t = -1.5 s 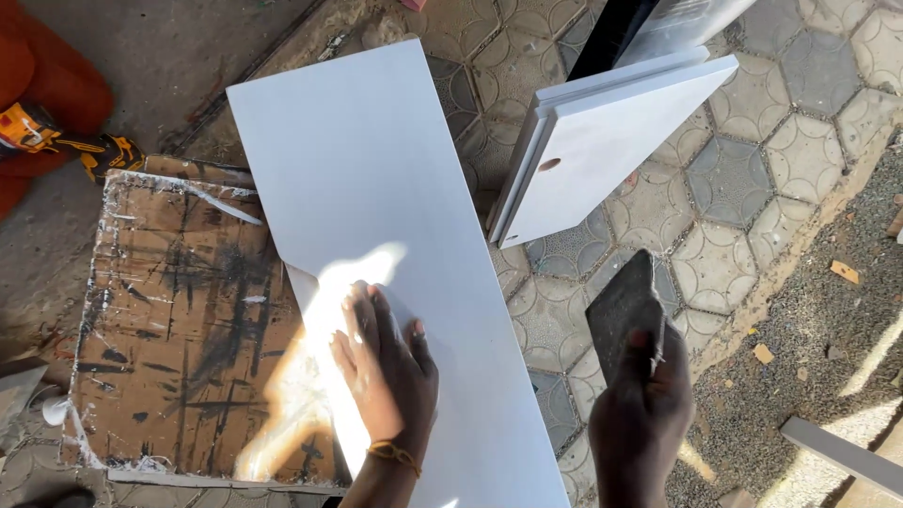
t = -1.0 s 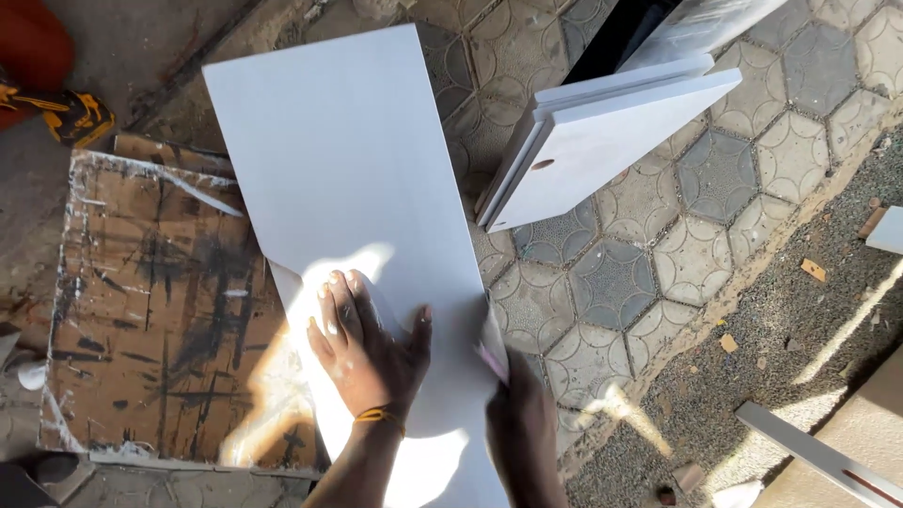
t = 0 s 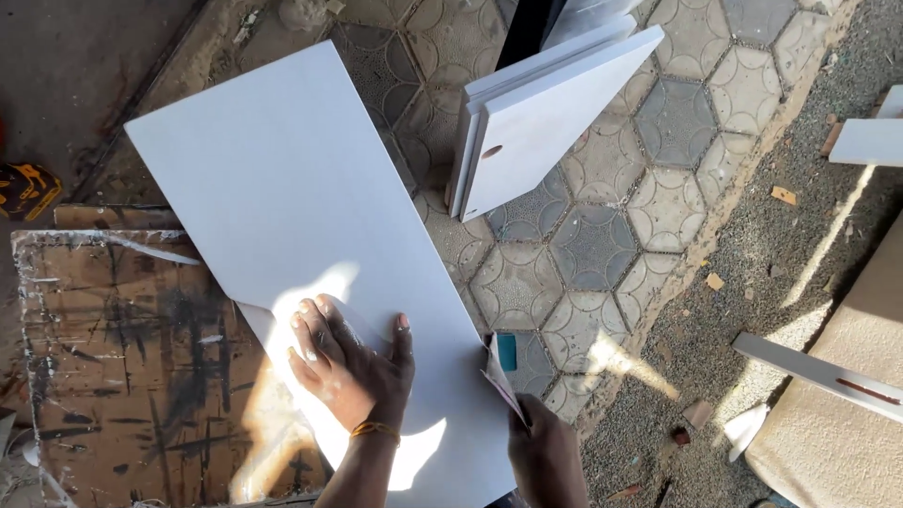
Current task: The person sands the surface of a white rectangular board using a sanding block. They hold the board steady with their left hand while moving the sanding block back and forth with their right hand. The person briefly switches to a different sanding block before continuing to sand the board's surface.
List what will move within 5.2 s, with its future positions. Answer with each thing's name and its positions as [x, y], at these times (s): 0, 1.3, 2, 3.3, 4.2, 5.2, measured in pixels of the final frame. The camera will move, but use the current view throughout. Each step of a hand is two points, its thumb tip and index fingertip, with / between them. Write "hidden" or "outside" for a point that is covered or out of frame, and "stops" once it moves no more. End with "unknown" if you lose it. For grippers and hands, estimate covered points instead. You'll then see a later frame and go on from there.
dark folded sandpaper: [499, 378] [496, 345] [527, 423] [416, 191] [405, 140] [348, 78]
left hand: [400, 317]/[319, 303] [423, 328]/[334, 317] [430, 357]/[348, 366] [368, 222]/[273, 209] [373, 223]/[279, 211] [355, 165]/[263, 133]
right hand: [515, 417]/[512, 425] [519, 378]/[530, 393] [537, 436]/[530, 441] [425, 216]/[438, 256] [400, 164]/[419, 190] [355, 86]/[383, 129]

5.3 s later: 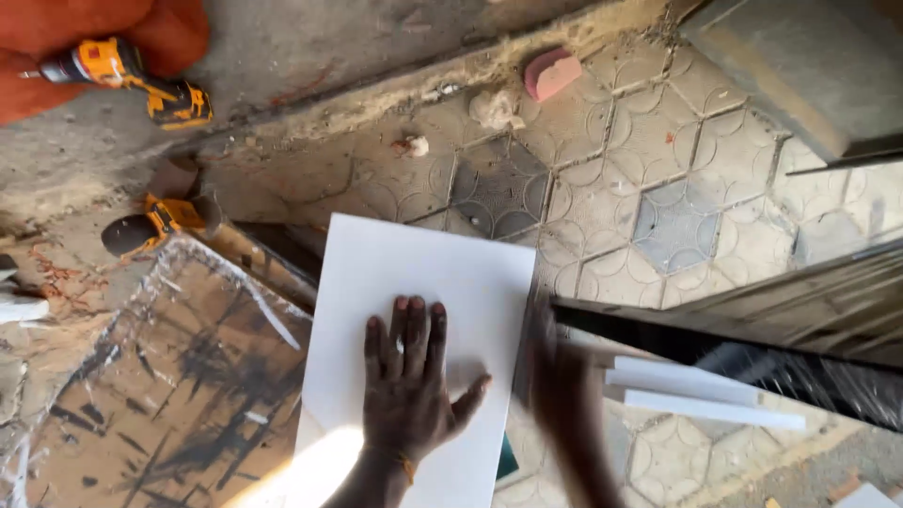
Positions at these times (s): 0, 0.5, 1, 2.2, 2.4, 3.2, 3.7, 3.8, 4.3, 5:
dark folded sandpaper: [535, 339] [542, 264] [540, 277] [551, 281] [524, 394] [531, 293] [515, 408] [510, 479] [520, 455] outside
left hand: [489, 377]/[437, 305] [491, 377]/[439, 306] [487, 374]/[437, 305] [493, 371]/[444, 303] [491, 367]/[441, 299] [488, 372]/[437, 304] [484, 375]/[439, 307] [484, 375]/[438, 307] [515, 355]/[511, 291] [481, 412]/[451, 361]
right hand: [535, 332]/[527, 347] [545, 242]/[548, 322] [544, 299]/[548, 319] [543, 281]/[551, 314] [523, 342]/[518, 404] [535, 283]/[538, 313] [511, 353]/[519, 408] [512, 435]/[523, 487] [530, 471]/[518, 475] [501, 503]/[495, 492]

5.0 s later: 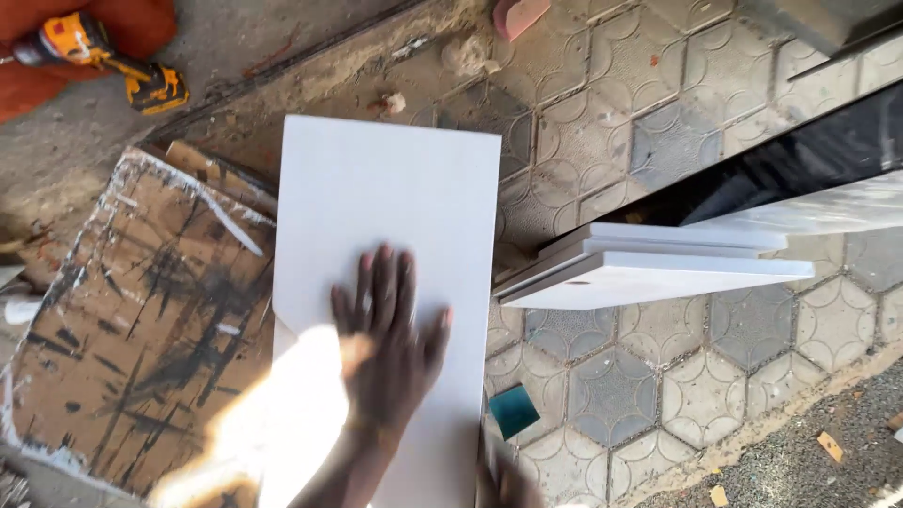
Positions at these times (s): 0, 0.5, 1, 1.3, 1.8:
dark folded sandpaper: [488, 459] [519, 419] [484, 490] [490, 488] [401, 309]
left hand: [452, 304]/[410, 248] [481, 474]/[464, 391] outside/[430, 447] [428, 414]/[326, 388] [305, 357]/[294, 353]
right hand: [493, 413]/[490, 409] [534, 438]/[525, 444] outside/[463, 485] outside/[490, 503] [420, 313]/[436, 298]

